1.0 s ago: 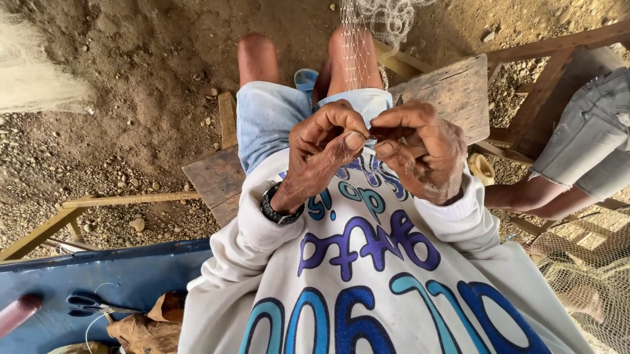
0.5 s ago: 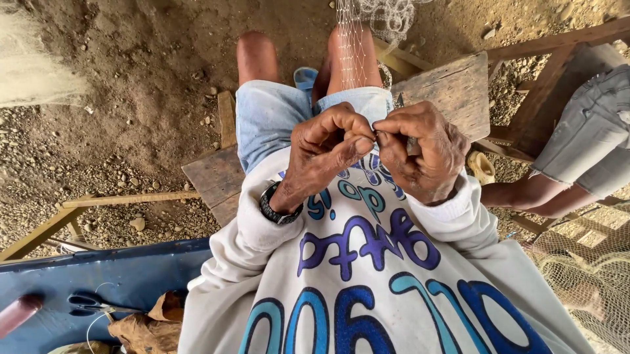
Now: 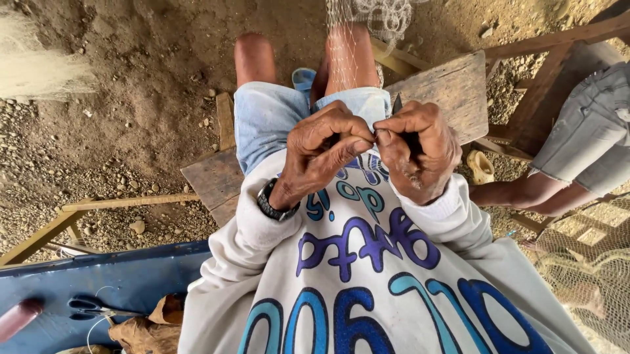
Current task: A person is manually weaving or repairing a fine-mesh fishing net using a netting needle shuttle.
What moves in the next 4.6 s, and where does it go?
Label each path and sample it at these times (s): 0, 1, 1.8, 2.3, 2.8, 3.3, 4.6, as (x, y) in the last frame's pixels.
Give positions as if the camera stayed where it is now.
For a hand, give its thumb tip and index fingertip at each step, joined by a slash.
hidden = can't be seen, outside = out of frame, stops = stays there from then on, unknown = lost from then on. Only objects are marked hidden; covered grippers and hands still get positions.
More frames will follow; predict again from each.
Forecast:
white fine-mesh fishing net: (344, 54) (328, 54) (310, 52) (310, 47) (315, 45) (319, 45) (310, 53)
left hand: (369, 136)/(375, 133) (343, 135)/(346, 131) (362, 136)/(371, 130) (351, 120)/(350, 124) (347, 118)/(343, 127) (346, 110)/(345, 119) (360, 125)/(362, 130)
right hand: (379, 126)/(380, 114) (382, 128)/(387, 122) (401, 111)/(405, 103) (416, 115)/(420, 104) (418, 119)/(421, 108) (408, 116)/(412, 103) (391, 124)/(393, 108)

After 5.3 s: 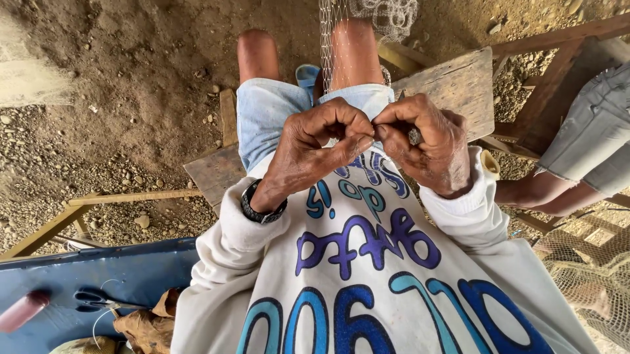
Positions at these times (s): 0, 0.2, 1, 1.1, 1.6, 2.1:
white fine-mesh fishing net: (336, 53) (337, 53) (356, 55) (358, 54) (353, 54) (343, 54)
left hand: (369, 143)/(369, 133) (368, 141)/(370, 132) (368, 141)/(361, 139) (366, 142)/(359, 138) (367, 145)/(364, 132) (365, 128)/(372, 129)
right hand: (381, 129)/(384, 112) (381, 133)/(384, 115) (375, 132)/(374, 122) (377, 131)/(375, 122) (386, 123)/(379, 117) (397, 119)/(382, 117)

